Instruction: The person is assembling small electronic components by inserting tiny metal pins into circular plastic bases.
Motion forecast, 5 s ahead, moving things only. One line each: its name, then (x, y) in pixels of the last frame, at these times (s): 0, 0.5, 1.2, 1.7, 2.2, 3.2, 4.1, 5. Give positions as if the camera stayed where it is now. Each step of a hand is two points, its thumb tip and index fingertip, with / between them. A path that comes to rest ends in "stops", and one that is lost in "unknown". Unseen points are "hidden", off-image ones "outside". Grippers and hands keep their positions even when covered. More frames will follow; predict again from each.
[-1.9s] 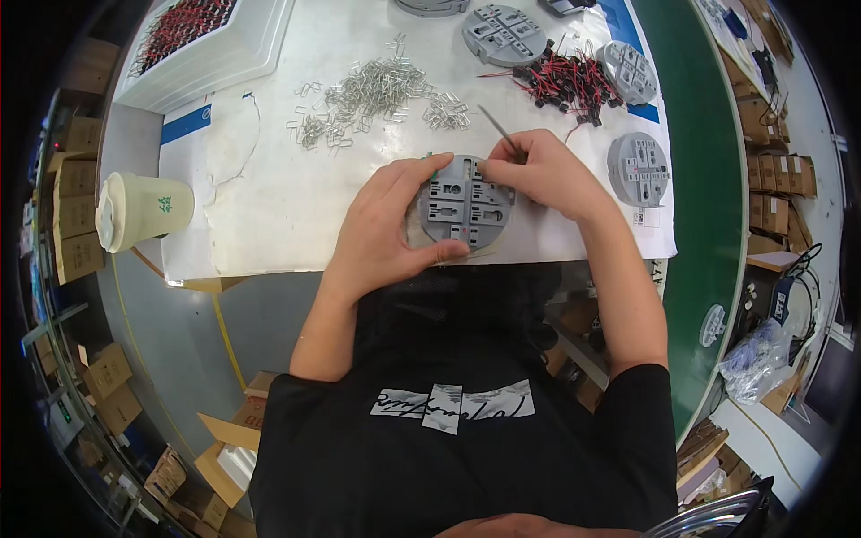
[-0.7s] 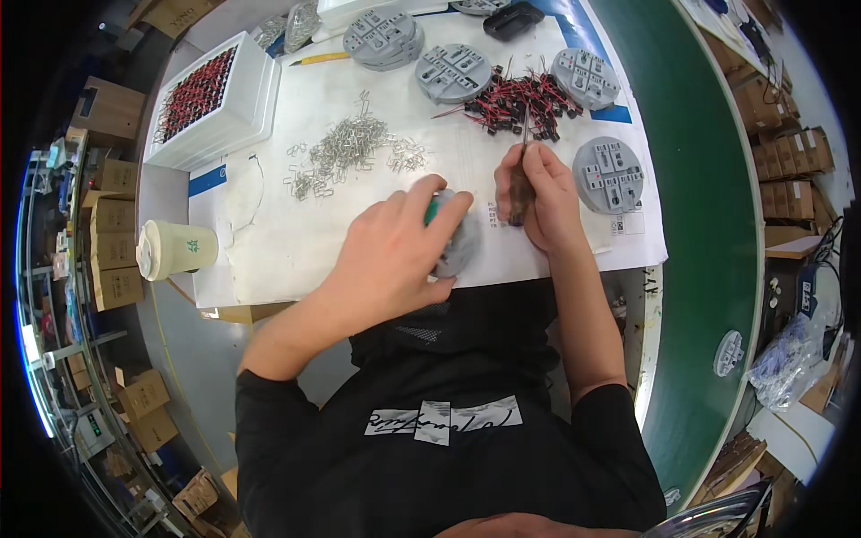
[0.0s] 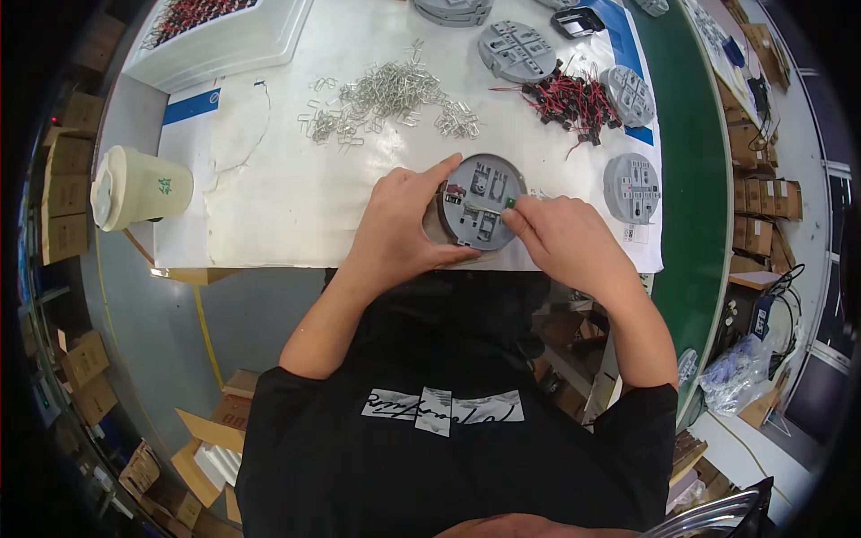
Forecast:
flat metal tool with brown handle: (496, 213) (488, 210) (490, 209) (492, 209) (485, 211) (478, 206) hidden hidden
round gray plastic base: (482, 202) (482, 201) (483, 201) (483, 201) (484, 201) (483, 201) (513, 213) (728, 233)
round gray plastic base: (635, 187) (635, 187) (635, 187) (635, 187) (635, 187) (635, 187) (635, 187) (617, 175)
left hand: (469, 251)/(458, 156) (473, 251)/(459, 158) (471, 252)/(458, 156) (474, 252)/(458, 158) (471, 254)/(457, 159) (471, 251)/(460, 157) (432, 206)/(440, 183) (409, 185)/(417, 171)

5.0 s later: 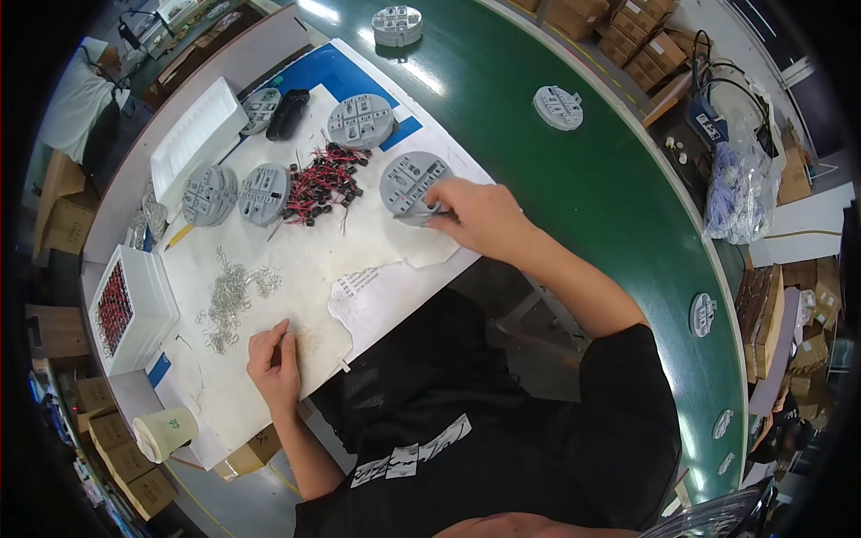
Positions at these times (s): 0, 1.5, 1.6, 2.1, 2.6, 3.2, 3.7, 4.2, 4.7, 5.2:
flat metal tool with brown handle: hidden hidden hidden hidden hidden (374, 199) (383, 212) (394, 230) (400, 279) (373, 286)
round gray plastic base: (557, 108) (572, 119) (475, 163) (336, 275) (387, 266) (342, 306) (339, 297) (323, 309) (323, 309) (313, 299)
round gray plastic base: (414, 184) (274, 352) (257, 357) (264, 349) stops
round gray plastic base: (701, 315) (701, 315) (701, 315) (701, 315) (719, 340) (641, 407) stops
small black component with red and black wires: hidden hidden hidden hidden hidden hidden (360, 207) (359, 271) (361, 294) (358, 283)
left hand: (287, 336)/(284, 324) (286, 365)/(245, 338) (262, 358)/(229, 334) (316, 281)/(287, 246) (356, 292)/(292, 239) (350, 311)/(321, 272) (365, 332)/(330, 288) (345, 303)/(313, 273) (351, 309)/(351, 303) (362, 307)/(344, 289)
right hand: (435, 234)/(433, 218) (550, 142)/(579, 127) (468, 201)/(494, 156) (664, 243)/(693, 242) (706, 327)/(721, 341) (389, 210)/(380, 200) (367, 207)/(371, 192) (357, 262)/(352, 255) (367, 292)/(354, 283) (389, 284)/(369, 278)

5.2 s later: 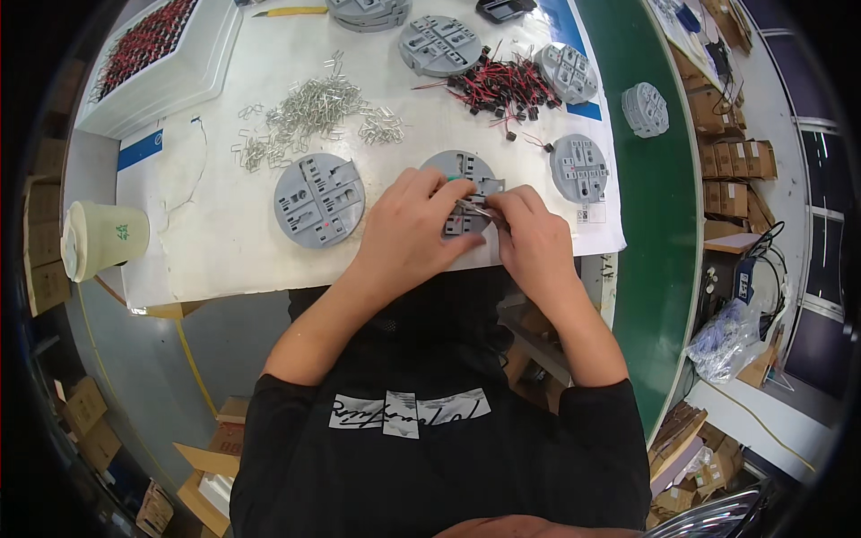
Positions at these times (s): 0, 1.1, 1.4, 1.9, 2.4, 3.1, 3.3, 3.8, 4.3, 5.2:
flat metal tool with brown handle: (484, 213) (547, 203) hidden hidden hidden hidden (635, 118) hidden hidden (556, 232)
round gray plastic base: (459, 188) (457, 188) (459, 199) (687, 225) (688, 277) stops
round gray plastic base: (319, 199) (319, 199) (319, 199) (317, 201) (430, 192) (433, 194) (430, 194) (420, 206) (439, 210) (439, 210)
stack of round gray bases: (644, 109) (644, 109) (644, 109) (644, 109) (656, 156) (588, 60) (581, 57) stops
small black component with red and black wires: (510, 136) (510, 136) (510, 136) (510, 136) (510, 136) (510, 136) (510, 136) (509, 134) (486, 218) (478, 233)
left hand: (472, 226)/(468, 197) (471, 216)/(467, 199) (438, 229)/(442, 196) (339, 235)/(308, 168) (432, 229)/(435, 166) (443, 232)/(442, 170) (441, 233)/(439, 164) (424, 254)/(427, 179) (475, 229)/(475, 176) (459, 244)/(458, 230)
right hand: (499, 221)/(490, 204) (526, 172)/(505, 204) (541, 198)/(549, 179) (654, 227)/(689, 224) (635, 169)/(659, 168) (571, 89)/(608, 84) (598, 119)/(616, 114) (519, 143)/(522, 130) (492, 222)/(494, 205) (482, 241)/(484, 215)

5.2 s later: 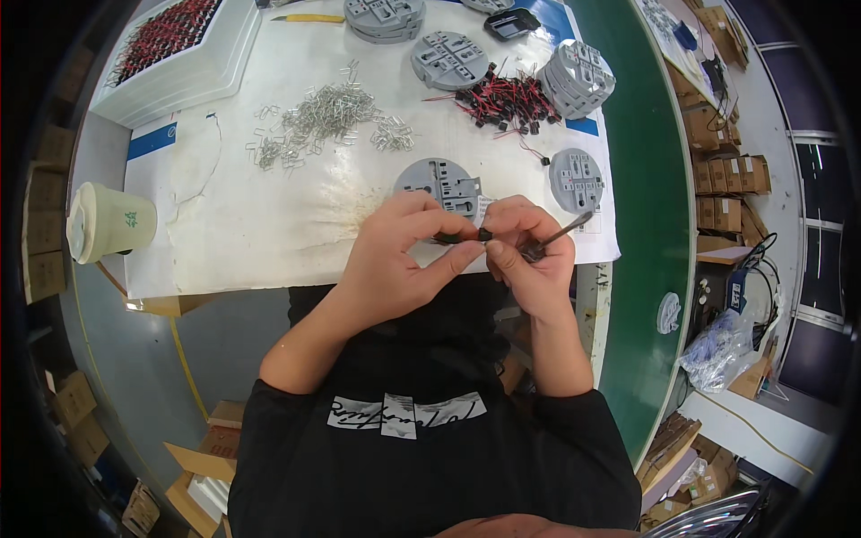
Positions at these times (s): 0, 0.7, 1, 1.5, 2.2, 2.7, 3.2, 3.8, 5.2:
flat metal tool with brown handle: (554, 237) (463, 222) (481, 213) (524, 194) (416, 105) (487, 123) (479, 148) (477, 165) (468, 151)
round gray plastic base: (437, 191) (440, 197) (439, 198) (439, 197) (434, 205) stops
small black component with red and black wires: (483, 235) (463, 207) (464, 203) hidden hidden (459, 220) stops
tiny U-shaped metal pin: hidden hidden hidden hidden (410, 138) (464, 151) (444, 157) (443, 179) (451, 182)
left hand: (464, 247)/(463, 233) (443, 215)/(434, 204) (449, 212)/(438, 197) (449, 210)/(438, 192) unknown
right hand: (486, 245)/(488, 220) (483, 217)/(470, 199) (479, 228)/(472, 210) (498, 167)/(482, 203) (415, 137)/(421, 126) (465, 144)/(468, 144) (450, 167)/(449, 168) (445, 182)/(445, 187) (451, 180)/(462, 182)

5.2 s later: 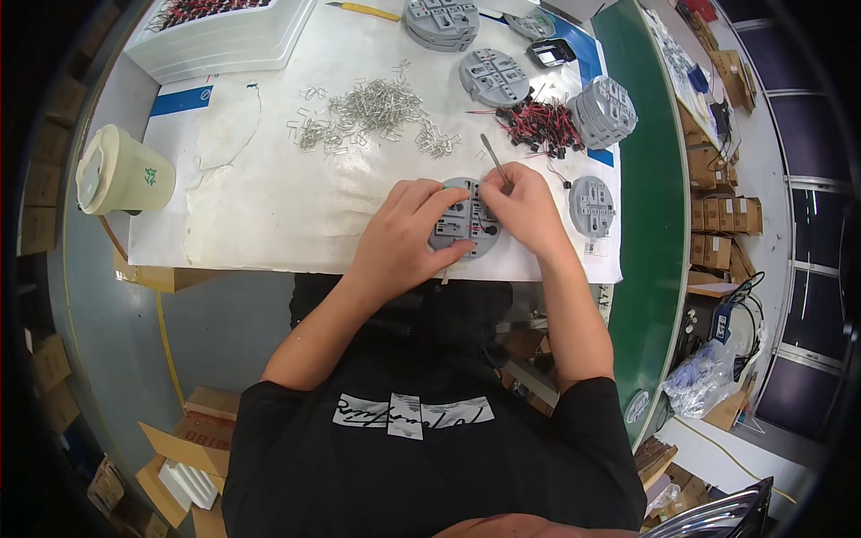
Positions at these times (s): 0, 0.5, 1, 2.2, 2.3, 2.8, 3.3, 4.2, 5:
flat metal tool with brown handle: (498, 165) (489, 213) hidden (533, 187) (534, 195) (531, 184) (461, 228) hidden hidden
round gray plastic base: (461, 218) (456, 220) (451, 220) (454, 225) (457, 223) (454, 212) (447, 214) (407, 167) (394, 154)
left hand: (464, 247)/(463, 195) (460, 248)/(460, 193) (450, 248)/(453, 191) (462, 218)/(484, 176) (466, 229)/(498, 168) (454, 257)/(470, 169) (436, 264)/(436, 169) (386, 201)/(399, 133) (370, 185)/(382, 120)
right hand: (479, 190)/(487, 194) (483, 210)/(476, 195) (484, 207)/(479, 193) (518, 171)/(505, 175) (534, 169)/(513, 169) (541, 191)/(517, 189) (475, 234)/(491, 244) (633, 466)/(636, 473) (611, 496)/(636, 500)

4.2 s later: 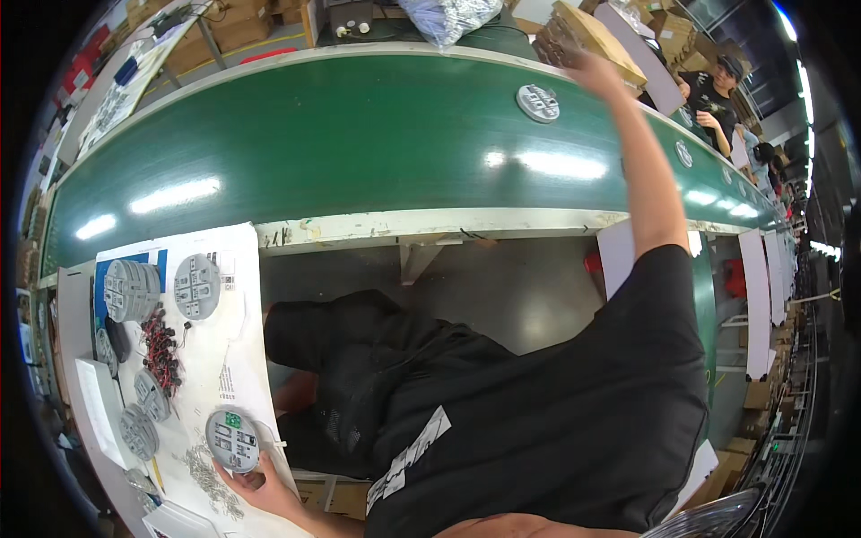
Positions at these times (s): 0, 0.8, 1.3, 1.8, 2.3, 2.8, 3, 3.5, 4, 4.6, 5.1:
flat metal tool with brown handle: hidden hidden (162, 197) (174, 277) (188, 324) (200, 355) (184, 322) (211, 374) (239, 417) stops
round gray plastic base: (234, 438) (230, 445) (246, 430) (246, 433) (275, 519) (252, 460) (230, 426) stops
round gray plastic base: hidden (606, 82) (170, 243) (232, 363) (223, 411) (272, 527) stops
left hand: (260, 454)/(214, 456) (254, 462)/(211, 464) (278, 443)/(228, 454) (282, 440)/(227, 453) (296, 533)/(256, 529) (296, 467)/(243, 491) (270, 429)/(218, 446) (268, 433)/(217, 444) stops
right hand: (564, 81)/(576, 72) (609, 106)/(620, 68) (248, 245)/(139, 195) (258, 347)/(202, 305) (266, 425)/(206, 394) (206, 388)/(201, 382) (195, 349)/(191, 344) (209, 413)/(218, 396) (234, 418)/(245, 390) stops

